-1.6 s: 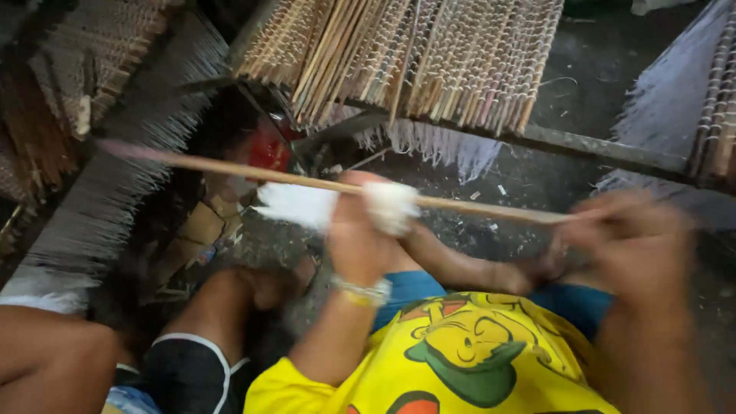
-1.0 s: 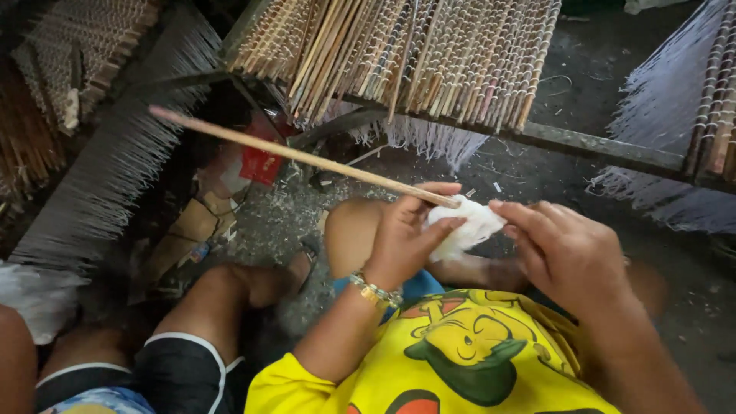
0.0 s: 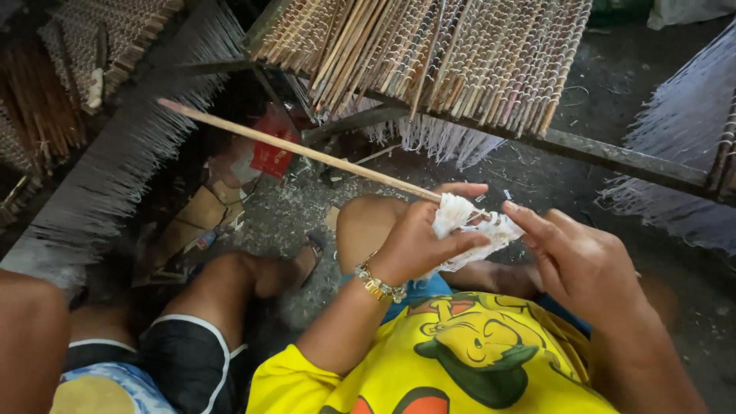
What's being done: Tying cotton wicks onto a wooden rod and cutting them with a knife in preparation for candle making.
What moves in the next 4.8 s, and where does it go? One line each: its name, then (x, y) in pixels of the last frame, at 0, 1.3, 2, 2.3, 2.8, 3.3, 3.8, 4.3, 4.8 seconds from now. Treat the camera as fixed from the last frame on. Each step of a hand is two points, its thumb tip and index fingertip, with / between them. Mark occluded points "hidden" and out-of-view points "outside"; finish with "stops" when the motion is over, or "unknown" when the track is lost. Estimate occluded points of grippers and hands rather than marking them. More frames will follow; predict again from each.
light wooden rod with pink tip: (431, 197) (435, 221) hidden hidden hidden hidden hidden hidden hidden
brown wooden rod with tapered tip: hidden hidden hidden hidden hidden (516, 130) (599, 271) (596, 289) (613, 257)
bundle of white cotton wicks: (474, 232) (358, 225) (349, 169) (370, 141) (371, 143) (418, 241) (430, 201) (452, 205) (485, 198)
left hand: (481, 246)/(483, 193) (207, 164)/(206, 162) (364, 134)/(358, 126) (389, 117)/(382, 110) (383, 97)/(374, 92) (475, 263)/(472, 256) (415, 166)/(417, 160) (431, 176)/(447, 170) (485, 207)/(478, 181)
right hand: (534, 242)/(510, 204) (605, 284)/(585, 263) unknown

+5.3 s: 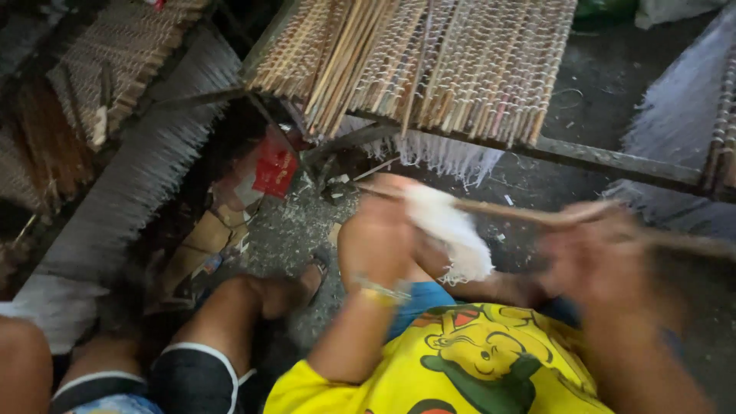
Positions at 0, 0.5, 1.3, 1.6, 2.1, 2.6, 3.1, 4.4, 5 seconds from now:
brown wooden rod with tapered tip: (552, 220) (458, 207) (486, 226) (483, 230) (480, 214) (481, 212) (491, 209) (472, 215) (470, 202)
bundle of white cotton wicks: (451, 230) (484, 244) (557, 257) (544, 266) (542, 255) (542, 261) (526, 265) (527, 253) (525, 246)
left hand: (413, 222)/(412, 204) (377, 188)/(369, 174) (553, 265)/(553, 243) (534, 258)/(542, 251) (531, 266)/(531, 253) (521, 254)/(522, 240) (471, 216)/(481, 210) (502, 240)/(509, 236) (494, 230)/(500, 229)
right hand: (600, 232)/(596, 221) (611, 262)/(609, 238) (598, 251)/(576, 234) (581, 254)/(579, 245) (568, 251)/(578, 238) (566, 248)/(576, 239) (559, 241)/(587, 243) (559, 245)/(566, 229) (551, 237)/(574, 221)

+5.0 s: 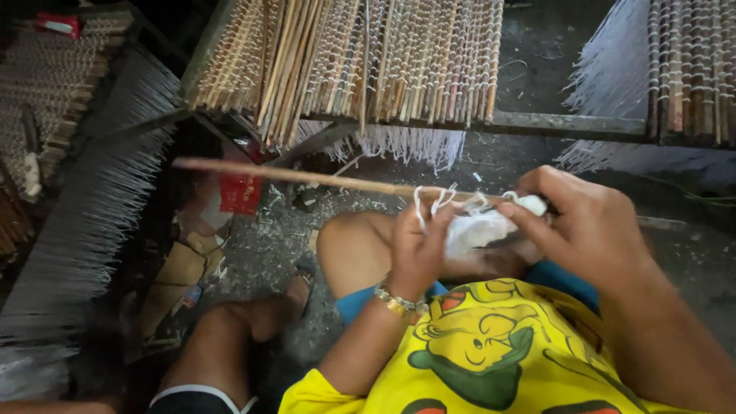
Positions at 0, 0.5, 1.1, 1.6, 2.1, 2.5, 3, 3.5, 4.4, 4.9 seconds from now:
brown wooden rod with tapered tip: (428, 193) (444, 201) (453, 192) (467, 194) (457, 193) (451, 195) (461, 192) (455, 182) hidden hidden
bundle of white cotton wicks: (485, 227) (491, 239) (485, 238) (505, 237) (502, 234) (500, 244) (514, 235) (501, 240) hidden hidden
left hand: (455, 216)/(461, 215) (450, 221)/(459, 217) (427, 204)/(427, 203) (424, 215)/(413, 206) (428, 206)/(420, 197) (450, 235)/(465, 216) (407, 202)/(408, 173) (436, 197)/(460, 212) (330, 161)/(342, 166) (336, 163)/(356, 178)
right hand: (507, 215)/(526, 196) (506, 215)/(540, 202) (524, 209)/(524, 195) (540, 209)/(540, 199) (544, 213)/(545, 202) (546, 216)/(545, 204) (552, 213)/(550, 201) (542, 205)/(542, 194) unknown

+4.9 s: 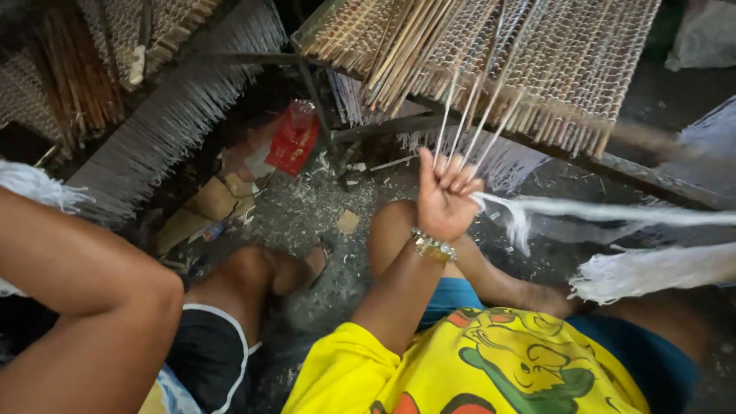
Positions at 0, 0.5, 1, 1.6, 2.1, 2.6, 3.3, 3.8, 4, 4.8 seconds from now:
brown wooden rod with tapered tip: hidden (617, 131) (585, 182) (589, 185) (572, 191) (590, 204) (591, 202) (576, 193) (563, 181) (585, 170)
bundle of white cotton wicks: hidden (679, 237) (639, 260) (627, 261) (636, 253) (624, 270) (621, 271) (607, 272) (614, 257) (638, 240)
left hand: (422, 154)/(438, 175) (553, 205)/(560, 215) (621, 229)/(628, 225) (578, 209)/(588, 198) (613, 238)/(613, 234) (565, 221)/(576, 213) (559, 220)/(568, 207) (554, 205)/(565, 222) (551, 192)/(542, 217) (492, 149)/(488, 164)

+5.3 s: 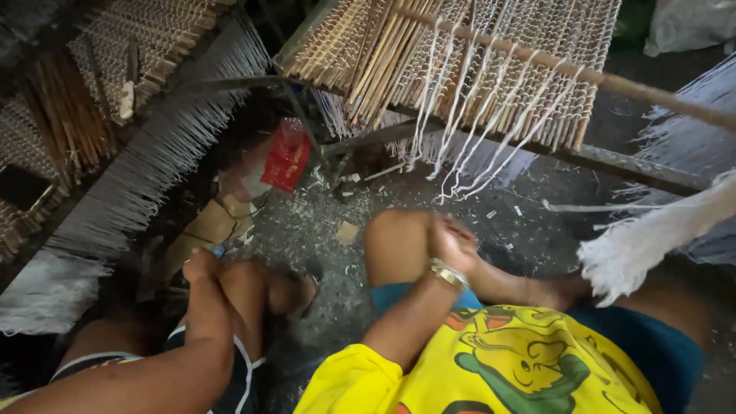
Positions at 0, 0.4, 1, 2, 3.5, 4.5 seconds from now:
brown wooden rod with tapered tip: (535, 162) (516, 163) (485, 158) (489, 152) (485, 168) (512, 156)
bundle of white cotton wicks: (592, 229) (574, 236) (598, 240) (585, 250) (578, 242) (574, 244)
left hand: (443, 207)/(450, 219) (556, 179)/(574, 175) (578, 231)/(586, 221) (563, 218)/(571, 218) (517, 200)/(525, 190) (429, 146)/(437, 157)

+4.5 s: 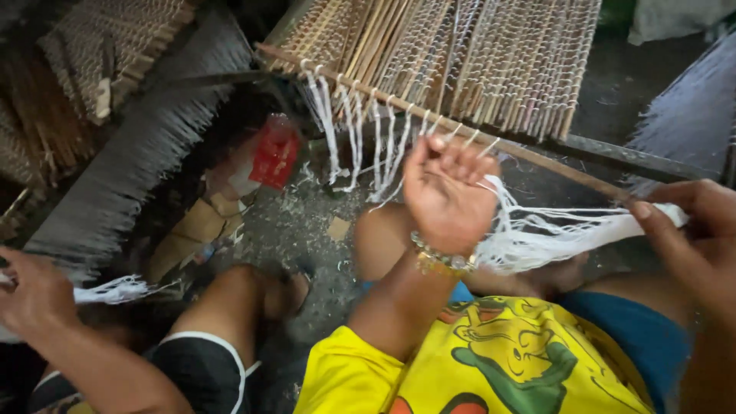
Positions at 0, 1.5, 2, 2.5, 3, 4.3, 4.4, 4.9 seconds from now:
brown wooden rod with tapered tip: (512, 148) hidden hidden (499, 153) (467, 145) (463, 145) (465, 143) (464, 138)
bundle of white cotton wicks: (575, 237) hidden hidden (609, 233) (594, 238) (585, 246) (584, 245) (591, 245)
left hand: (425, 139)/(433, 149) (380, 91)/(376, 41) (395, 95)/(413, 49) (599, 208)/(615, 196) (586, 215)/(596, 211) (541, 201)/(551, 195) (540, 199)/(554, 180) (561, 206)/(562, 208)

